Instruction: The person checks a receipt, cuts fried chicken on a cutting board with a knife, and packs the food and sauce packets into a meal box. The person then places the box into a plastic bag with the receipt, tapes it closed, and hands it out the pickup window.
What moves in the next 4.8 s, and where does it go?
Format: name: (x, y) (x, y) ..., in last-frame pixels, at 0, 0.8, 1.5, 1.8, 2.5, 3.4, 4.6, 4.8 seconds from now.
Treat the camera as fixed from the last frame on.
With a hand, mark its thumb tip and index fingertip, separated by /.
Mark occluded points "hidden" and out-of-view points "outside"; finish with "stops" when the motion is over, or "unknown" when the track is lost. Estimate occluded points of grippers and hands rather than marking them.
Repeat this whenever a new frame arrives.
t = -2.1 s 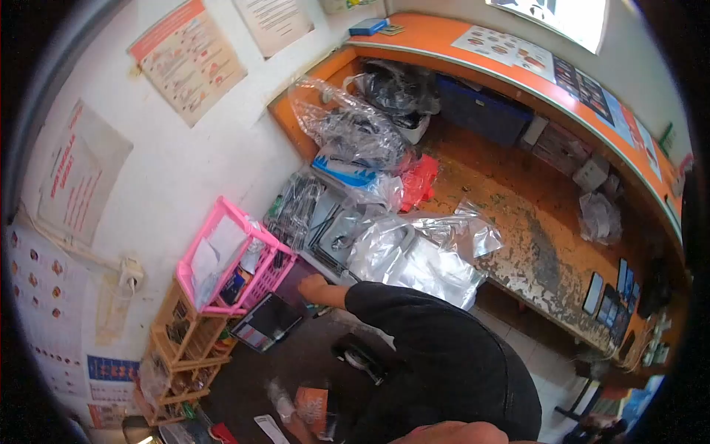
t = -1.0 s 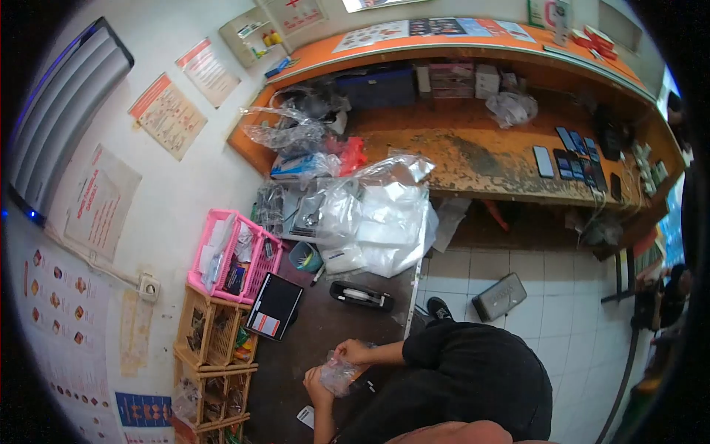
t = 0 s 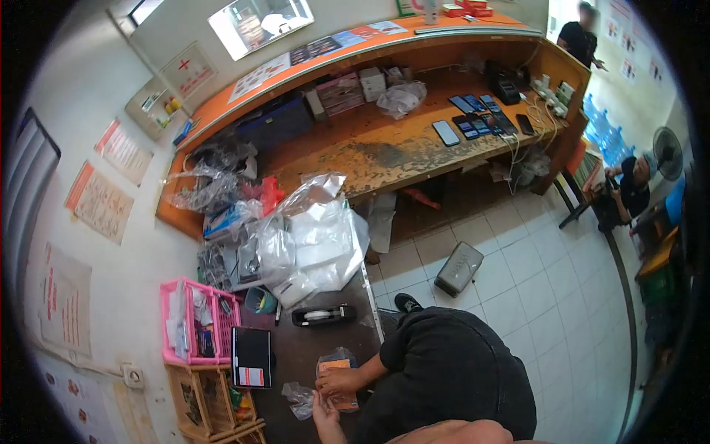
left hand: (312, 391)/(319, 389) (320, 395)/(327, 387) (318, 395)/(325, 386) (318, 395)/(325, 386) (318, 396)/(325, 389) (318, 396)/(326, 389) (324, 394)/(323, 385) (327, 394)/(326, 387)
right hand: (331, 395)/(325, 395) (328, 391)/(322, 388) (329, 391)/(325, 389) (330, 390)/(326, 389) (331, 390)/(327, 389) (331, 390)/(327, 389) (322, 384)/(324, 383) (323, 385)/(323, 383)

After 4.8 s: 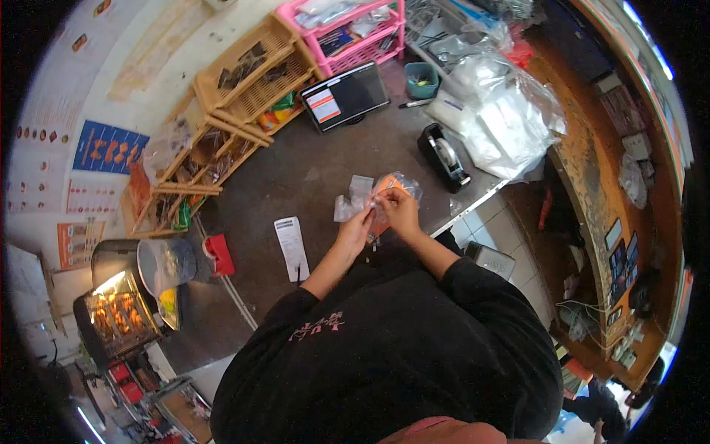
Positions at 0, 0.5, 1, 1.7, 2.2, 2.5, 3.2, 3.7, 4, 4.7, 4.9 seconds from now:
white paper receipt: (292, 249) (292, 249) (292, 249) (292, 249) (298, 250) (280, 215) (364, 219) (406, 260) (423, 254) (377, 236) (363, 222)
strip of clear tape: hidden hidden hidden hidden hidden (467, 184) (471, 186) (455, 231) hidden hidden hidden
left hand: (365, 204)/(370, 198) (370, 205)/(367, 203) (365, 200)/(361, 202) (338, 205)/(328, 189) (286, 226)/(275, 222) (256, 193)/(250, 193) (366, 176)/(355, 153) (420, 245)/(419, 231) (438, 257)/(445, 228) (365, 243)/(358, 236) (337, 224)/(331, 221)
right hand: (379, 198)/(380, 196) (382, 195)/(382, 192) (382, 201)/(378, 196) (445, 178)/(452, 173) (458, 158)/(454, 172) (472, 185)/(468, 192) (469, 191)/(471, 195) (463, 230)/(463, 233) (467, 237)/(471, 235) (404, 212)/(414, 204) (401, 207)/(412, 198)

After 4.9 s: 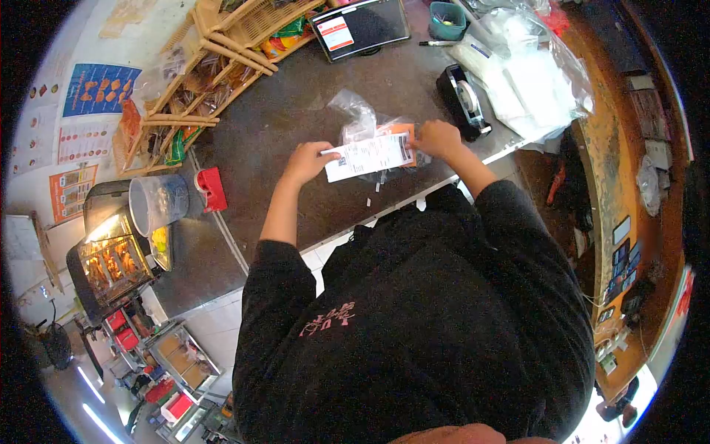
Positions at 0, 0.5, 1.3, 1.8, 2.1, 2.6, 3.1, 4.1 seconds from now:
clear plastic bag with orange meal box: (375, 142) (382, 143) (381, 136) (381, 136) (381, 136) (381, 136) (379, 135) (592, 81)
white paper receipt: (368, 158) (375, 152) (389, 153) (389, 153) (389, 153) (385, 150) (385, 150) hidden
strip of clear tape: hidden hidden hidden hidden (485, 140) (423, 185) hidden hidden
left hand: (339, 156)/(333, 153) (345, 152)/(342, 146) (499, 155)/(494, 148) (497, 138)/(496, 136) (493, 145)/(493, 144) (409, 179)/(407, 174) (344, 162)/(341, 158) (605, 86)/(610, 77)
right hand: (412, 146)/(426, 139) (483, 121)/(491, 123) (518, 189)/(516, 202) (513, 190)/(512, 202) (513, 194)/(514, 206) (464, 200)/(467, 202) (395, 170)/(408, 173) (613, 118)/(622, 93)

